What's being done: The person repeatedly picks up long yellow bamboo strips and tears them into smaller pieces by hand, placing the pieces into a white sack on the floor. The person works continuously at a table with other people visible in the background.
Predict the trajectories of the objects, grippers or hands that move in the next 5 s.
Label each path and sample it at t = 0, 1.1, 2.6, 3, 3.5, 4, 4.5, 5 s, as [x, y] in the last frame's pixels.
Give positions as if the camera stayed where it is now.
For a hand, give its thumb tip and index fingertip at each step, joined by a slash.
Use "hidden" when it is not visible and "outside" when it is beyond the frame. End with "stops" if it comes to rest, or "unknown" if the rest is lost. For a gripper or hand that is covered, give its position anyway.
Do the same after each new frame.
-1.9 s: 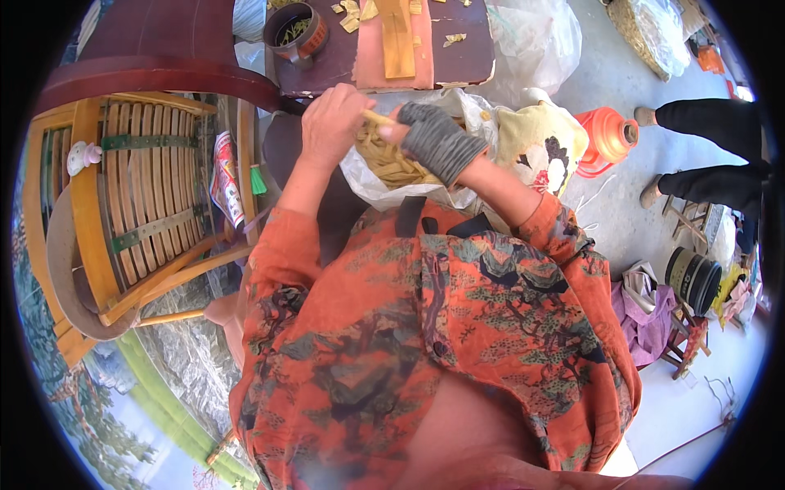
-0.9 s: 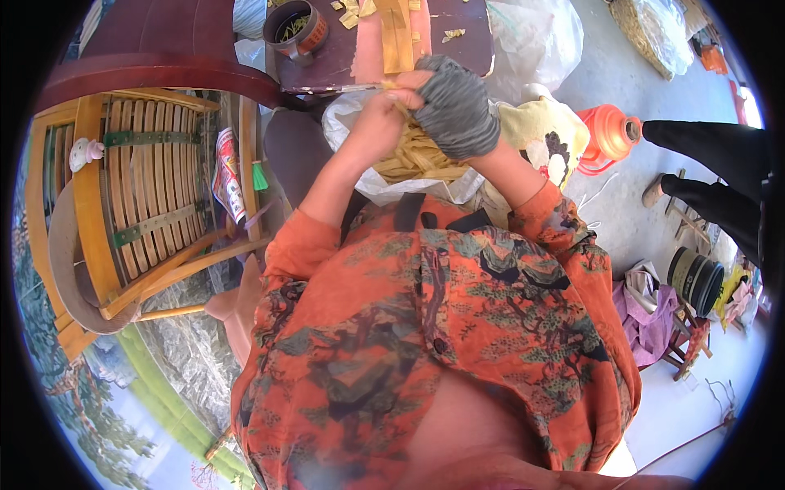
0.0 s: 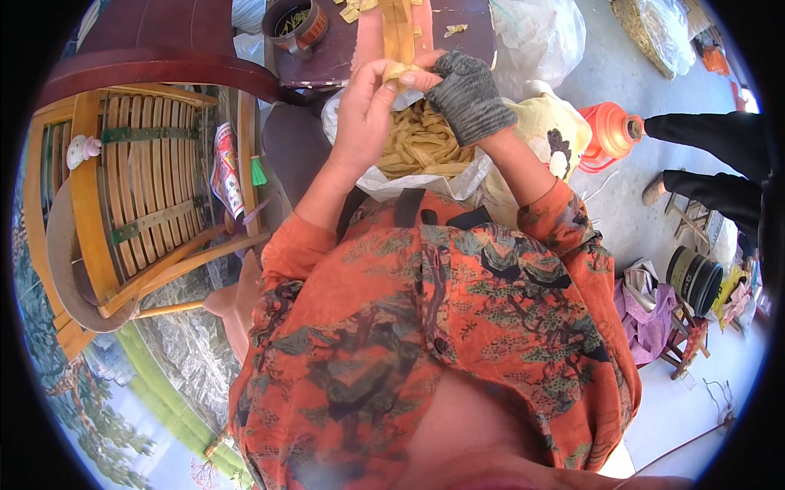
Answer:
long yellow strip: [396, 72] [395, 87] [417, 39] [412, 59] hidden hidden hidden hidden
left hand: [395, 79]/[398, 70] [395, 96]/[393, 70] [370, 44]/[366, 47] [374, 72]/[387, 66] [382, 123]/[384, 110] [402, 193]/[398, 196] [416, 139]/[420, 118] [378, 103]/[381, 109]
right hand: [403, 82]/[404, 74] [408, 84]/[420, 85] [419, 51]/[427, 44] [422, 49]/[411, 51] [408, 126]/[405, 119] [443, 111]/[444, 116] [426, 133]/[421, 129] [486, 278]/[484, 252]

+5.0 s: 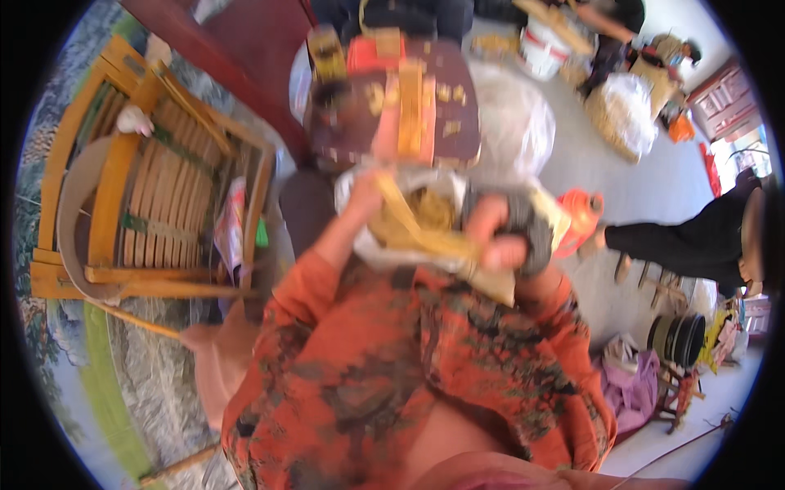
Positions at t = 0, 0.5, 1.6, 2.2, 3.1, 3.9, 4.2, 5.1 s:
long yellow strip: [429, 240] [404, 204] [413, 182] [402, 172] [424, 160] [404, 177] [405, 146] [428, 137]
left hand: [393, 179]/[394, 184] [421, 219]/[416, 213] [425, 184]/[437, 186] [404, 162]/[404, 162] [409, 154]/[409, 152] [395, 174]/[400, 165] [403, 145]/[406, 143] [398, 145]/[396, 141]
right hand: [482, 258]/[479, 246] [418, 171]/[399, 187] [421, 180]/[418, 176] [409, 177]/[407, 183] [438, 144]/[426, 154] [409, 182]/[416, 180] [416, 152]/[422, 157] [435, 139]/[441, 141]

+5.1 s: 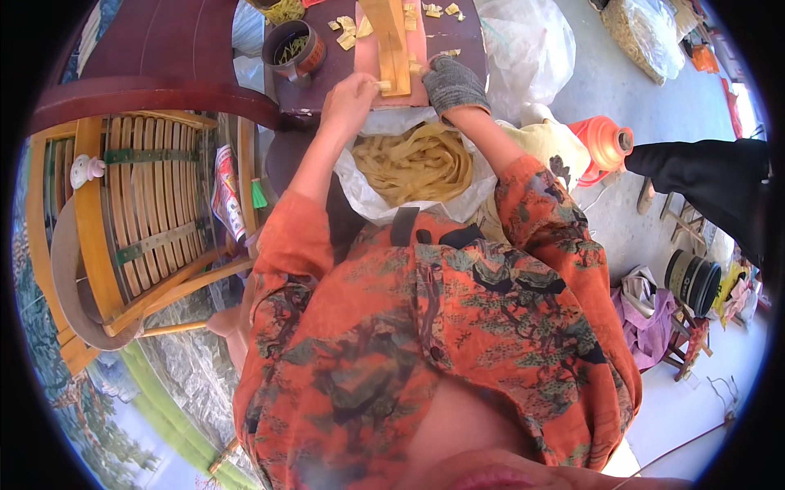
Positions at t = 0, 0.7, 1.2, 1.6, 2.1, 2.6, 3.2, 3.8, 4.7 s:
long yellow strip: [411, 70] [380, 127] [364, 128] [378, 106] [394, 93] [433, 118] [394, 116] [395, 62] [370, 153]
left hand: [374, 87]/[372, 81] [392, 124]/[409, 119] [362, 125]/[370, 104] [370, 110]/[381, 92] [402, 108]/[395, 90] [416, 130]/[415, 125] [375, 112]/[387, 96] [375, 66]/[378, 66] [380, 120]/[396, 120]
right hand: [420, 71]/[429, 70] [382, 120]/[383, 118] [373, 136]/[379, 128] [400, 119]/[389, 114] [405, 93]/[408, 101] [433, 81]/[439, 85] [396, 123]/[402, 129] [407, 74]/[419, 71] [381, 157]/[373, 149]

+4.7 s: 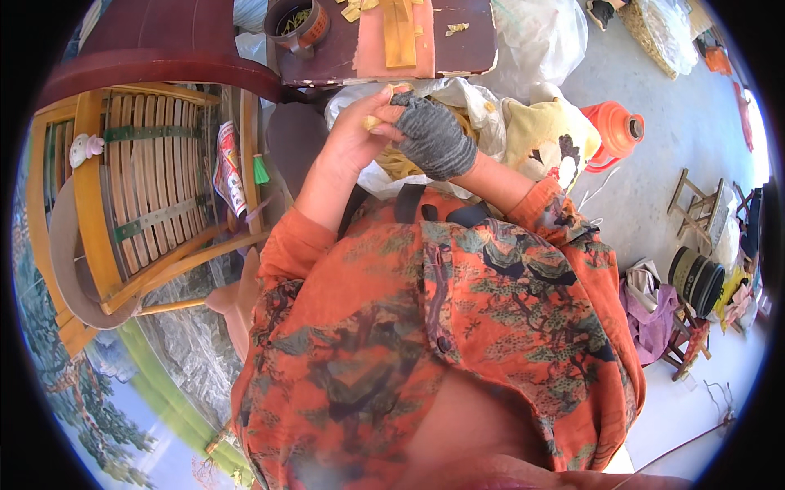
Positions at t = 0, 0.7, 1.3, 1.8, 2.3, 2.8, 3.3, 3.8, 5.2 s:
long yellow strip: [372, 124] [381, 97] [387, 90] [398, 67] [402, 87] [389, 79] [394, 34] [407, 52] [385, 122]
left hand: [383, 92]/[399, 91] [373, 82]/[382, 73] [387, 86]/[396, 75] [398, 81]/[398, 72] [389, 92]/[396, 70] [381, 75]/[383, 66] [375, 33]/[379, 38] [390, 82]/[391, 78] [386, 74]/[394, 66]
right hand: [383, 127]/[374, 119] [383, 84]/[381, 103] [404, 86]/[399, 94] [417, 62]/[416, 78] [408, 84]/[418, 90] [393, 87]/[398, 86] [408, 37]/[420, 37] [412, 61]/[417, 52] [399, 97]/[395, 100]

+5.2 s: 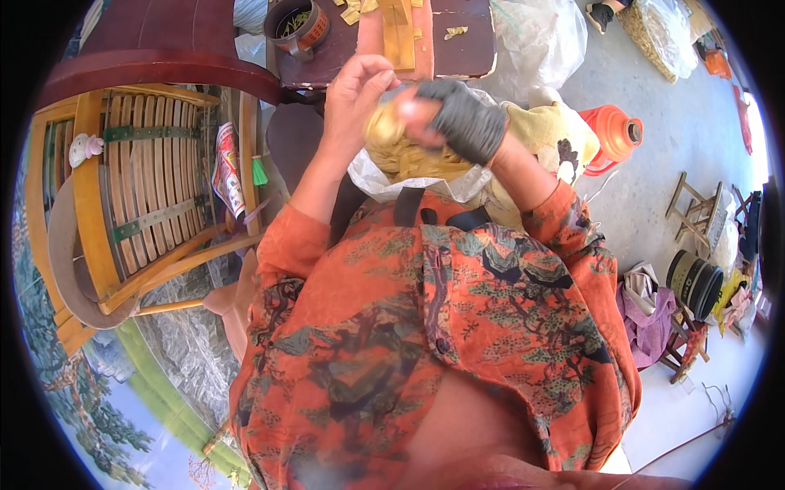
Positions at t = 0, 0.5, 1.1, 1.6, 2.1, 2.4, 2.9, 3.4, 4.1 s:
long yellow strip: [384, 125] [393, 81] [415, 77] [404, 93] [388, 83] [397, 47] [415, 49] [371, 130] [398, 95]
left hand: [385, 76]/[394, 68] [385, 80]/[393, 74] [394, 73]/[394, 67] [400, 101]/[407, 83] [379, 79]/[382, 73] [383, 45]/[389, 46] [380, 58]/[377, 58] [377, 93]/[400, 93] [387, 75]/[398, 62]
right hand: [398, 100]/[394, 103] [404, 79]/[400, 93] [442, 43]/[429, 67] [401, 91]/[411, 99] [393, 96]/[399, 90] [412, 50]/[423, 52] [430, 50]/[435, 51] [384, 133]/[374, 122] [403, 71]/[399, 89]

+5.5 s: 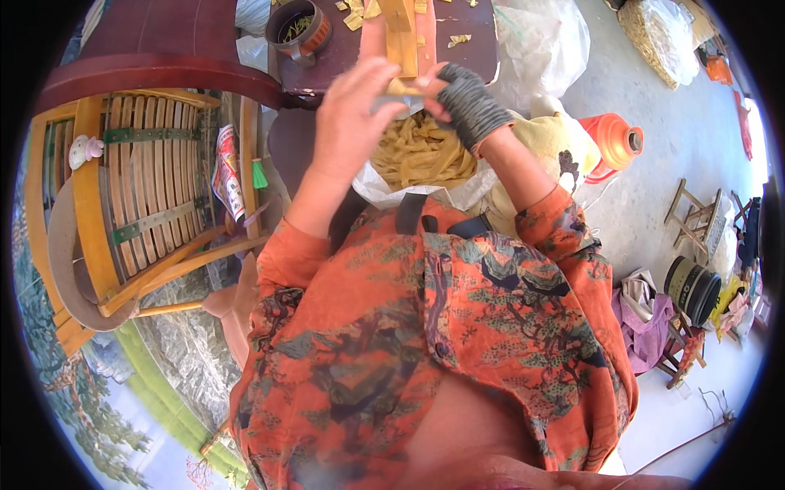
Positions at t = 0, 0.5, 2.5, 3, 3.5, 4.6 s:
long yellow strip: [402, 88] [382, 96] hidden hidden hidden hidden
long yellow strip: hidden hidden [605, 256] [321, 226] [305, 183] [405, 109]
left hand: [396, 101]/[395, 73] [373, 90]/[380, 77] [490, 147]/[484, 154] unknown
right hand: [419, 77]/[425, 91] [390, 105]/[397, 105] unknown

